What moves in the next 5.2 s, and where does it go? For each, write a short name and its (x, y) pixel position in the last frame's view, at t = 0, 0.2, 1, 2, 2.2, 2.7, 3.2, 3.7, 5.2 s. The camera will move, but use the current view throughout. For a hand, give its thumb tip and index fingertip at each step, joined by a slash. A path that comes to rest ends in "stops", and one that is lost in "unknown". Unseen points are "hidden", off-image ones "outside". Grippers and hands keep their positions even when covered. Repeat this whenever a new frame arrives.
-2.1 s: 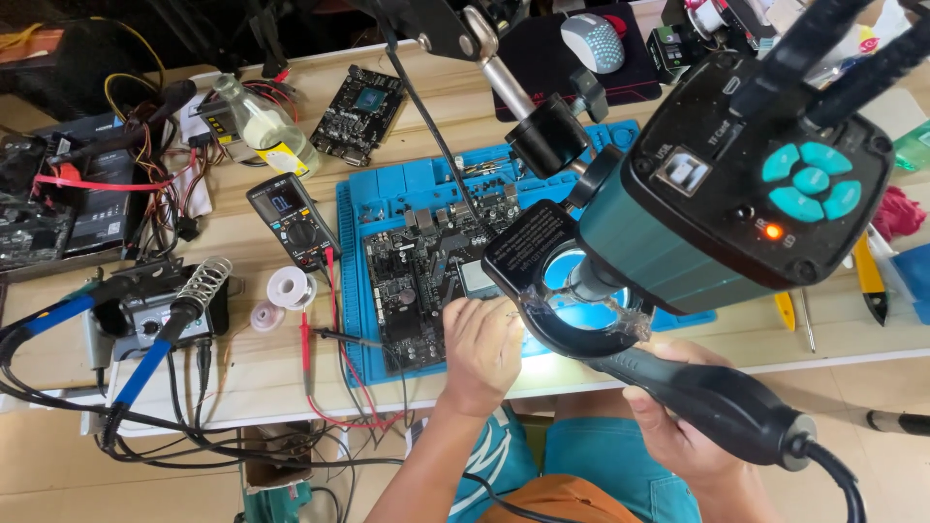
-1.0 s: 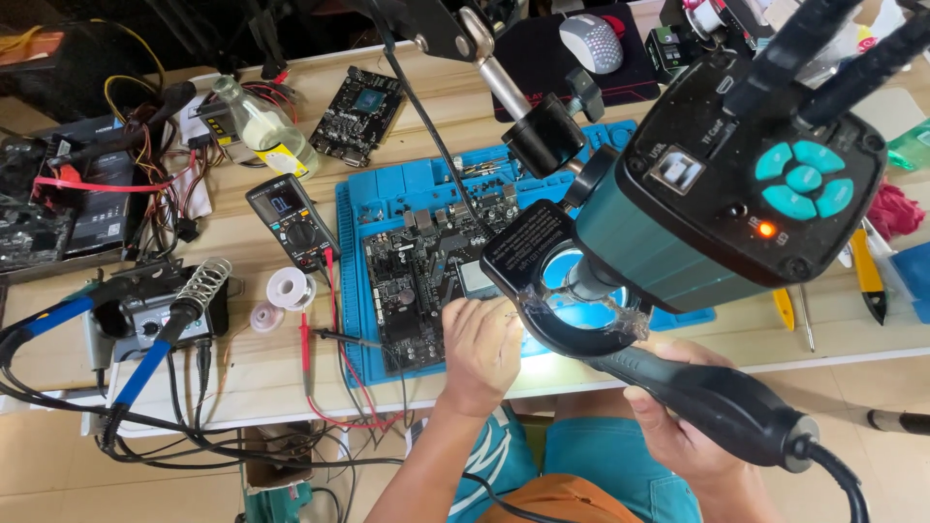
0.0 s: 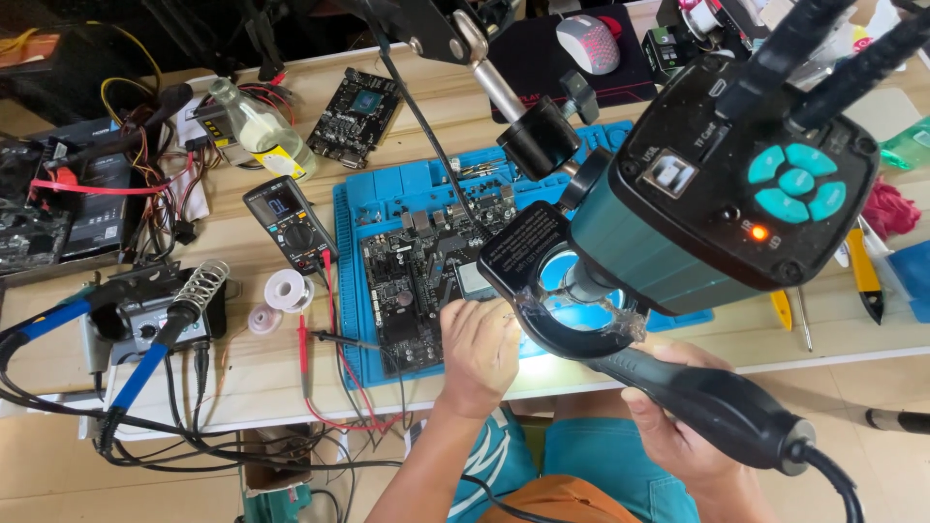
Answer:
black hot air gun: (702, 401) (702, 401) (702, 401) (704, 401) (704, 400) (705, 399) (699, 400) (705, 404) (739, 416)
right hand: (631, 397)/(629, 352) (630, 400)/(636, 354) (629, 399)/(641, 353) (633, 398)/(651, 353) (638, 398)/(662, 348) (635, 400)/(654, 361) (628, 398)/(635, 368) (632, 396)/(636, 361) (671, 407)/(703, 368)

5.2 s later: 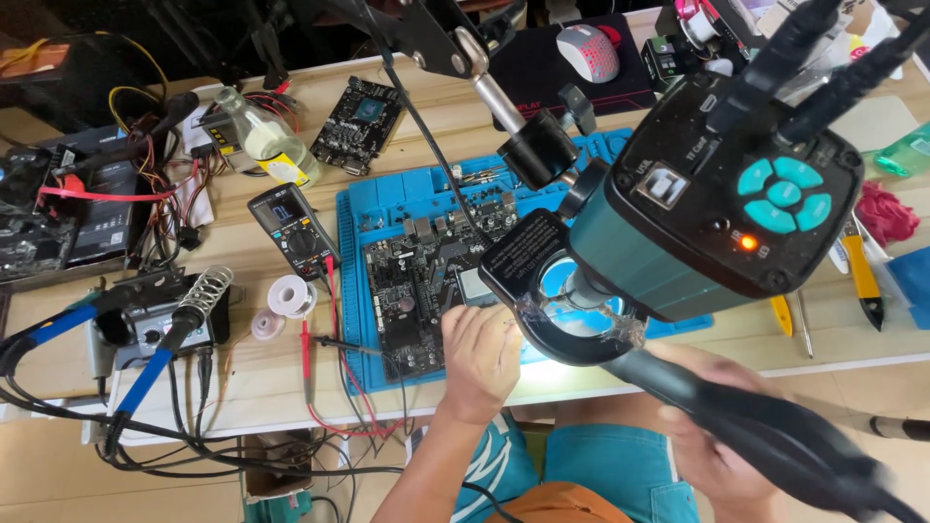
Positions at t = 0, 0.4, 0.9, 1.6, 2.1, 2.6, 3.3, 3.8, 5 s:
black hot air gun: (738, 423) (781, 396) (692, 372) (679, 370) stops
right hand: (671, 413)/(703, 374) (717, 364)/(795, 366) (654, 340)/(689, 330) (647, 340)/(675, 331) stops

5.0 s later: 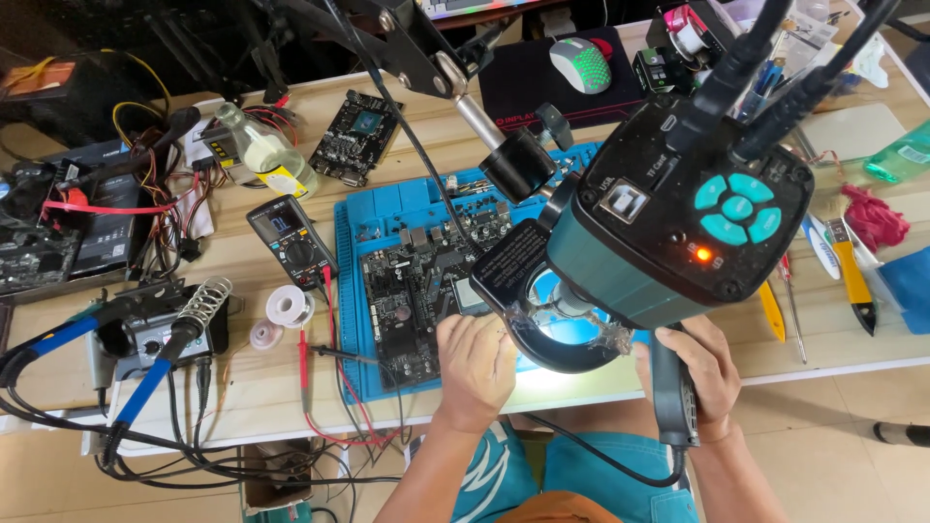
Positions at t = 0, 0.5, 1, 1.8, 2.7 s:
black hot air gun: (670, 375) (669, 375) (668, 374) (669, 374) (686, 337)
left hand: (493, 331)/(505, 334) (491, 331)/(504, 339) (493, 332)/(505, 341) (493, 331)/(504, 339) (521, 348)/(518, 355)

